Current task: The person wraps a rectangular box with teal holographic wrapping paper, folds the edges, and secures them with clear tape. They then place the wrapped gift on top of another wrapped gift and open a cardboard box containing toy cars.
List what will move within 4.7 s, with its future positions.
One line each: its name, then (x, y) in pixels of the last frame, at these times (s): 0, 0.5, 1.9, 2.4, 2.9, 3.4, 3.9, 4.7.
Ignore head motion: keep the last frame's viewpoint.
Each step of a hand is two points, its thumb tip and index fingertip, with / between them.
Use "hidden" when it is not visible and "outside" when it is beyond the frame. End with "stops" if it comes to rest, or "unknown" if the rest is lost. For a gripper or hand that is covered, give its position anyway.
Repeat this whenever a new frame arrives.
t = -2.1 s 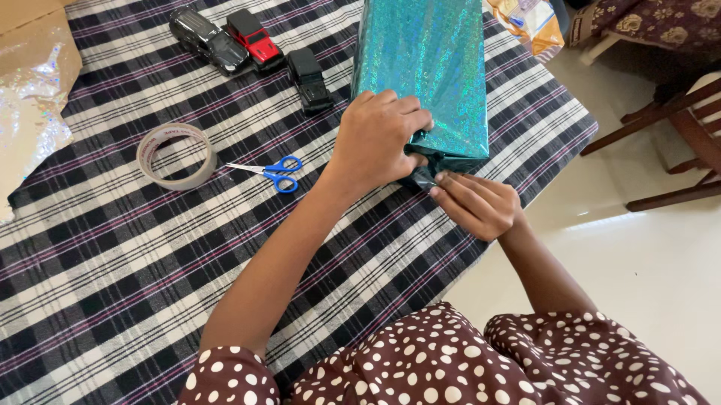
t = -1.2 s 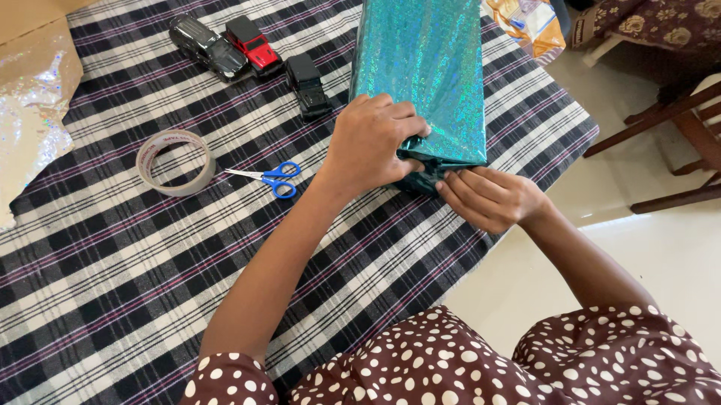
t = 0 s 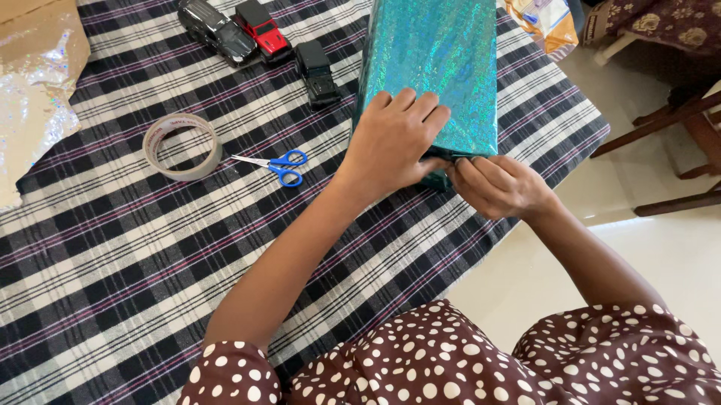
box wrapped in teal holographic paper: (434, 74) (433, 75) (407, 121) stops
roll of clear tape: (182, 146) (182, 146) (210, 124) (214, 100) (239, 113) (250, 130) (274, 97) (260, 204)
left hand: (442, 165)/(439, 116) (441, 164)/(439, 122) (215, 157)/(189, 128) (276, 182)/(214, 171) (288, 173)/(250, 189) (327, 201)/(273, 182) (295, 150)/(272, 148) (289, 219)/(274, 185)
right hand: (458, 167)/(453, 166) (464, 173)/(455, 170) (354, 225)/(369, 216) (337, 109)/(259, 100) (333, 131)/(291, 140) (335, 164)/(295, 122) (365, 96)/(322, 123) (312, 197)/(304, 181)

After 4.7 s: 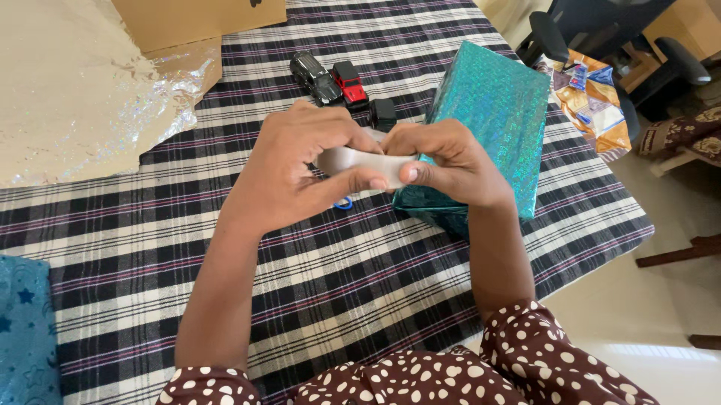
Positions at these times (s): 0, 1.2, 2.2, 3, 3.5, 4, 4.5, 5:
roll of clear tape: (366, 165) (379, 177) (384, 176) (383, 187) hidden hidden hidden hidden
left hand: (383, 181)/(374, 160) (378, 178)/(384, 178) (405, 174)/(371, 188) (379, 156)/(405, 98) (384, 144)/(399, 94) (389, 146)/(394, 91) (384, 146)/(397, 86) (384, 153)/(393, 92)
right hand: (397, 175)/(386, 171) (416, 181)/(403, 178) (415, 178)/(414, 186) (386, 167)/(365, 170) (400, 160)/(377, 167) (383, 169)/(372, 184) (390, 154)/(363, 168) (385, 161)/(361, 174)

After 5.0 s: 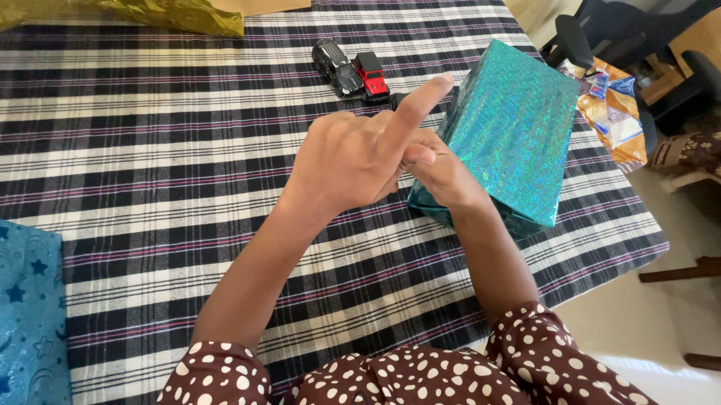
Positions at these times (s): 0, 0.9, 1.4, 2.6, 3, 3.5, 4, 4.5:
roll of clear tape: hidden (394, 179) (388, 174) (346, 185) (349, 191) (347, 193) (345, 191) (323, 173)
left hand: (412, 144)/(432, 81) (401, 132)/(418, 67) (400, 133)/(405, 61) (379, 93)/(379, 57) (374, 95)/(385, 83) (370, 96)/(386, 90) (373, 101)/(384, 90) (339, 73)/(351, 71)
right hand: (411, 153)/(384, 164) (400, 175)/(377, 170) (400, 175)/(375, 166) (384, 166)/(373, 161) (372, 161)/(374, 153) (381, 174)/(378, 158) (379, 160)/(376, 154) (391, 173)/(391, 168)

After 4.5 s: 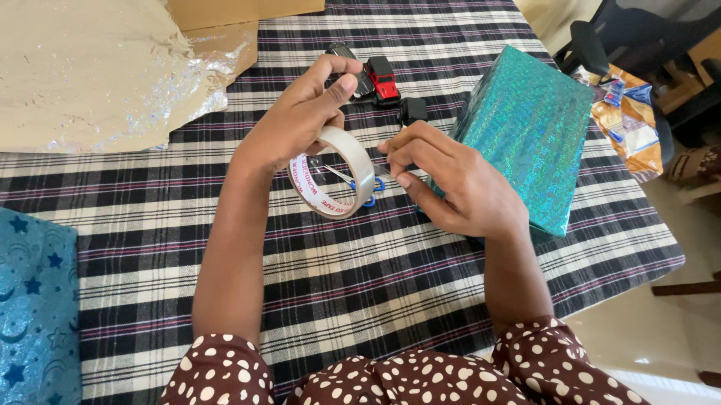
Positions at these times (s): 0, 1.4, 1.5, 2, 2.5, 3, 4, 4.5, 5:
roll of clear tape: (331, 172) (244, 151) (247, 144) (243, 124) stops
strip of clear tape: (392, 164) (459, 189) (459, 184) (494, 220) (489, 236) (485, 215) (486, 209) hidden hidden
left hand: (350, 74)/(362, 73) (282, 125)/(260, 115) (293, 105)/(267, 88) (479, 198)/(462, 201) (481, 231)/(478, 228) (484, 209)/(477, 205) (483, 199)/(465, 198) (475, 187)/(455, 179) (500, 207)/(518, 153)
right hand: (398, 174)/(399, 169) (457, 217)/(469, 162) (456, 213)/(472, 158) (477, 229)/(519, 209) (465, 243)/(502, 223) (494, 223)/(497, 223) (496, 207)/(504, 209) (500, 208)/(511, 229) (519, 222)/(523, 249)

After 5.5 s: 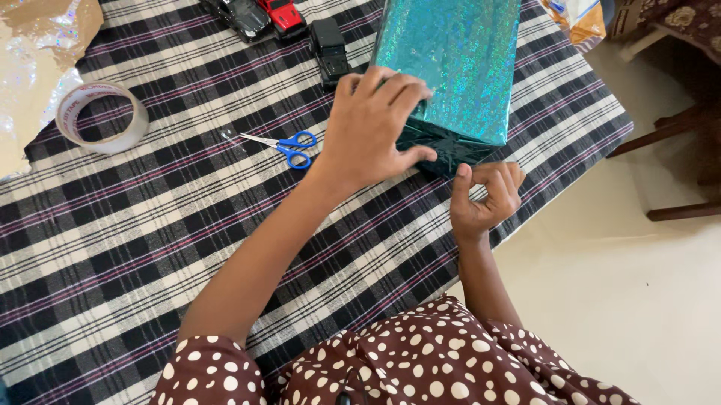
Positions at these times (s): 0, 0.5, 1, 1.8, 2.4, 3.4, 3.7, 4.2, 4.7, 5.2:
box wrapped in teal holographic paper: (448, 72) (449, 72) (446, 73) (447, 70) (440, 61) (344, 204) (297, 176) (210, 201) (169, 247) (112, 304)
left hand: (431, 152)/(424, 98) (414, 155)/(418, 79) (420, 145)/(420, 79) (356, 65)/(384, 65) (333, 68)/(345, 12) (209, 140)/(280, 91) (265, 166)/(271, 143) (189, 195)/(91, 115) (143, 214)/(94, 156) (123, 249)/(36, 188)
right hand: (461, 160)/(469, 186) (460, 159)/(471, 183) (479, 158)/(489, 174) (531, 97)/(477, 91) (485, 125)/(489, 69) (520, 216)/(456, 132) (420, 168)/(405, 106) (354, 195)/(351, 98) (300, 213)/(289, 138) (268, 237)/(259, 163)

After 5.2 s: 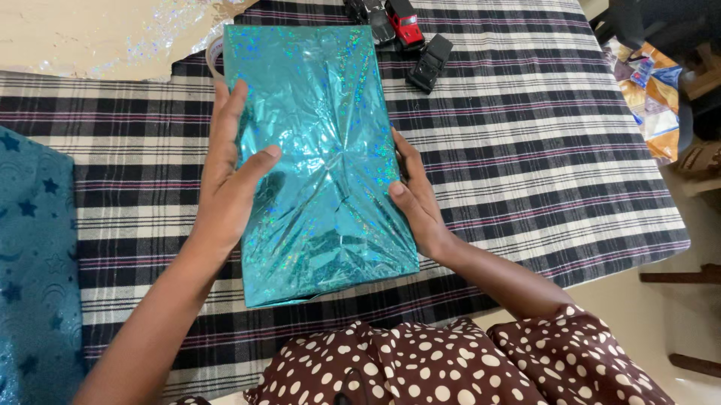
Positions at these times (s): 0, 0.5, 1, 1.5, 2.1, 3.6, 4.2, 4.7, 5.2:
box wrapped in teal holographic paper: (318, 163) (241, 190) (270, 186) (420, 151) (387, 149) (215, 217) (217, 215) (216, 208) (239, 212)
roll of clear tape: (216, 56) (216, 56) (216, 56) (216, 56) (236, 67) (69, 93) (78, 94) (73, 99) (111, 78)
small blue-handled scissors: (370, 135) (370, 135) (404, 129) hidden hidden (441, 141) stops
left hand: (279, 151)/(246, 80) (215, 196)/(178, 119) (198, 185)/(169, 110) (366, 139)/(337, 81) (244, 90)/(237, 81) (73, 119)/(79, 74) (84, 111)/(87, 82) (79, 119)/(84, 85) (126, 94)/(114, 74)
right hand: (394, 184)/(392, 131) (350, 184)/(322, 143) (406, 137)/(410, 122) (487, 88)/(470, 122) (436, 103)/(421, 91) (310, 96)/(284, 107) (283, 82)/(277, 96) (290, 87)/(284, 98) (345, 73)/(338, 80)

